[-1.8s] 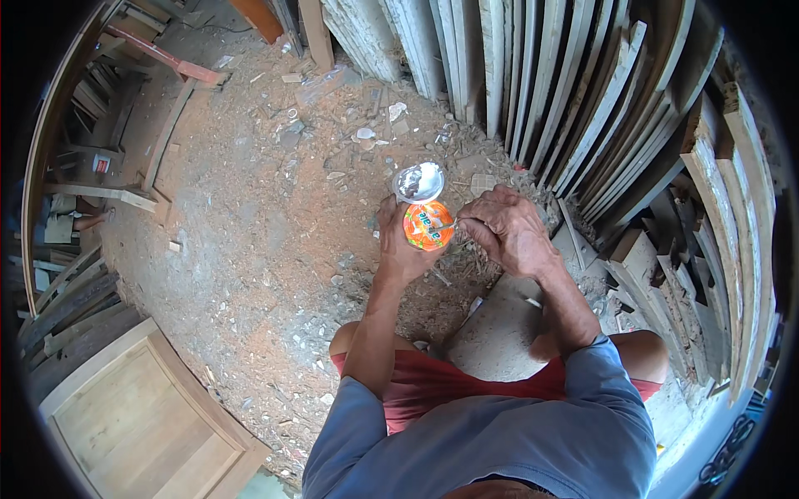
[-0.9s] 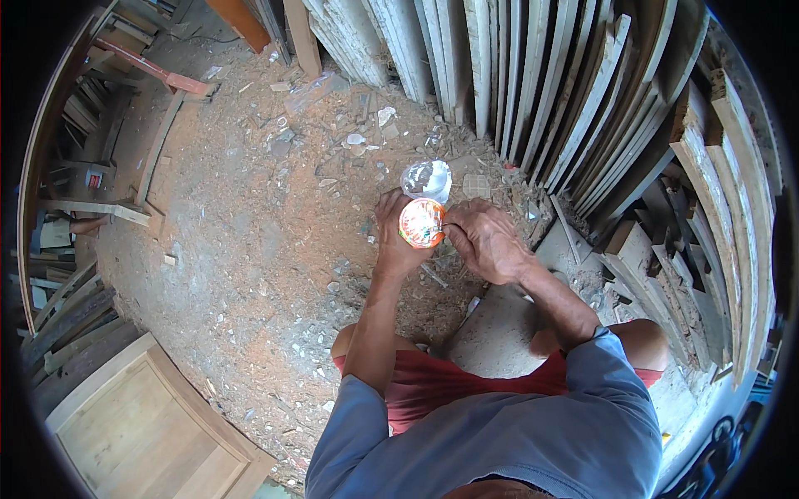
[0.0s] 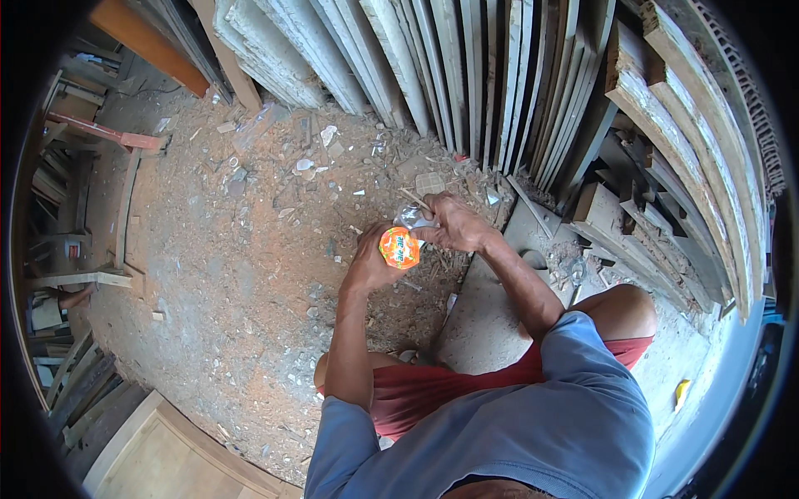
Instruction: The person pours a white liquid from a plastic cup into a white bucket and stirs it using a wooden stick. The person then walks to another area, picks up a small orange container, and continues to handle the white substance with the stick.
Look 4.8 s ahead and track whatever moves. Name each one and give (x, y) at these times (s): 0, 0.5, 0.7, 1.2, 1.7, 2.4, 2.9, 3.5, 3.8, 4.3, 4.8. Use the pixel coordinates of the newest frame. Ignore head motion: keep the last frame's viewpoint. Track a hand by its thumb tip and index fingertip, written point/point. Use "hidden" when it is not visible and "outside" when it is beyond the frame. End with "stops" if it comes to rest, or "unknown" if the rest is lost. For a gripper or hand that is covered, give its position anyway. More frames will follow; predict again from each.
orange plastic drink cup: (399, 248) (387, 229) (385, 219) (383, 228) (376, 231) (378, 233) (370, 238) (384, 236) (383, 239) (389, 241) (411, 271)
clear plastic cup with white residue: (413, 220) (471, 221) (473, 221) (478, 220) stops
thin wooden stick: (415, 198) (429, 173) (435, 162) (405, 229) (386, 236) (398, 226) (381, 254) (373, 228) (392, 215) (373, 220) (396, 239)
left hand: (413, 259)/(399, 227) (410, 248)/(381, 216) (407, 232)/(382, 205) (400, 239)/(370, 204) (391, 235)/(367, 209) (398, 242)/(372, 212) (398, 238)/(369, 214) (404, 238)/(380, 211) (401, 236)/(374, 211) (408, 244)/(386, 215) (409, 266)/(427, 255)
right hand: (415, 238)/(431, 219) (469, 191)/(486, 188) (443, 177)/(448, 181) (426, 230)/(422, 220) (388, 237)/(387, 246) (399, 237)/(395, 226) (387, 258)/(383, 237) (388, 230)/(392, 210) (390, 227)/(392, 221) (397, 232)/(395, 214) (404, 245)/(403, 241)

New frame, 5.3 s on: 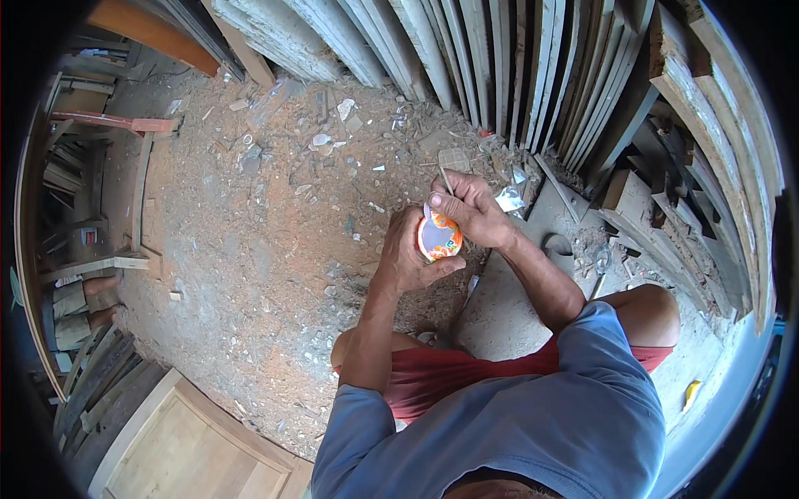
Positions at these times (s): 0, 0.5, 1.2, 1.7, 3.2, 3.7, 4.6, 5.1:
orange plastic drink cup: (438, 237) (430, 228) (422, 221) (418, 216) (349, 299) (335, 342) (323, 236) (375, 233)
thin wooden stick: (446, 181) (451, 169) (428, 196) (437, 190) (484, 186) (467, 178) (430, 195) (367, 267)
left hand: (462, 264)/(433, 217) (458, 253)/(419, 208) (442, 244)/(421, 204) (439, 231)/(423, 205) (355, 303)/(348, 286) (332, 314)/(329, 305) (346, 257)/(320, 218) (394, 253)/(374, 213)
right hand: (430, 199)/(440, 210) (437, 181)/(437, 192) (434, 216)/(445, 210) (443, 209)/(442, 202) (475, 189)/(471, 203) (467, 186)/(457, 177) (458, 186)/(445, 182) (384, 272)/(364, 250)

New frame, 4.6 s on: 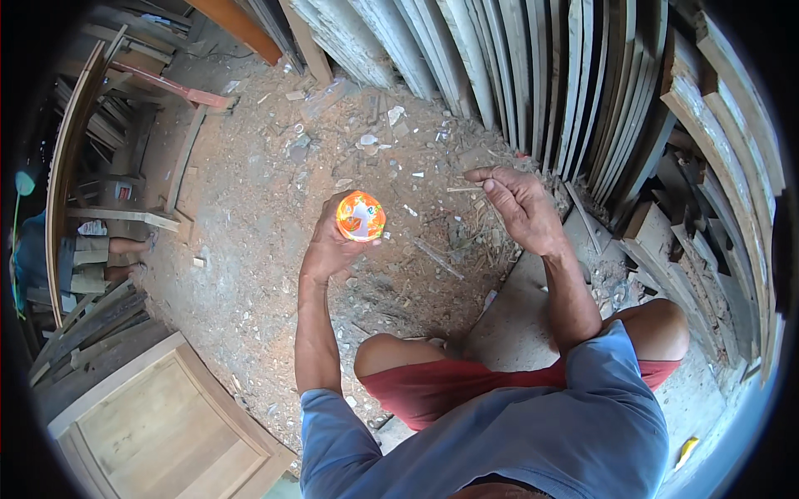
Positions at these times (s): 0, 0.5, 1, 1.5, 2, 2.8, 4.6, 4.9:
orange plastic drink cup: (360, 217) (409, 219) (427, 259) (426, 231) (429, 225) (425, 220) (414, 223) (396, 227)
thin wooden stick: (464, 188) (397, 239) (415, 235) (496, 129) (440, 202) hidden hidden (477, 162)
left hand: (377, 241)/(360, 200) (423, 241)/(411, 200) (433, 253)/(447, 213) (454, 262)/(430, 212) (456, 244)/(433, 200) (455, 238)/(419, 197) (432, 234)/(399, 196) (391, 262)/(379, 243)
right hand: (491, 182)/(479, 180) (412, 247)/(398, 223) (415, 231)/(416, 224) (487, 145)/(488, 129) (421, 203)/(424, 198) (467, 171)/(460, 171) (467, 165)/(476, 151) (466, 174)/(477, 168)

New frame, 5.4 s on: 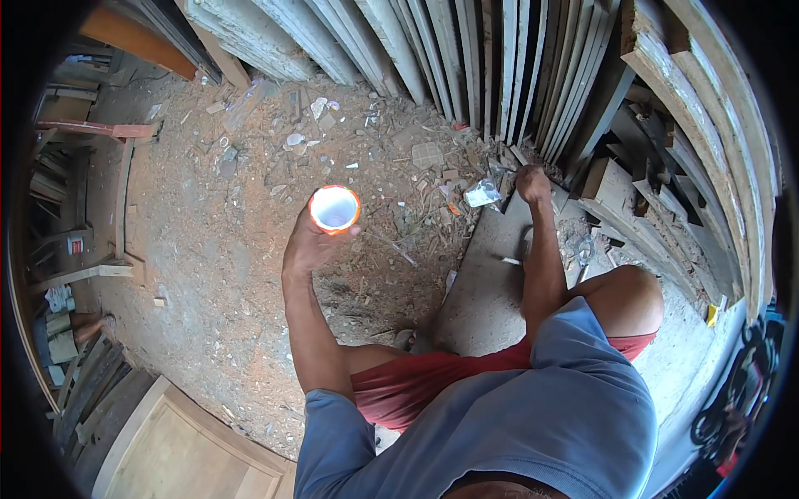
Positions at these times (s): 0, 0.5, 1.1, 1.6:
orange plastic drink cup: (333, 208) (370, 196) (375, 211) (315, 231)
clear plastic cup with white residue: (482, 195) (482, 192) (414, 181) (269, 288)
thin wooden stick: hidden hidden (454, 163) (363, 235)
left hand: (357, 227)/(335, 196) (386, 216)/(355, 183) (380, 232)/(360, 187) (332, 252)/(328, 189)
right hand: (517, 167)/(519, 172) (493, 194)/(498, 192) (456, 169)/(455, 161) (375, 217)/(362, 202)

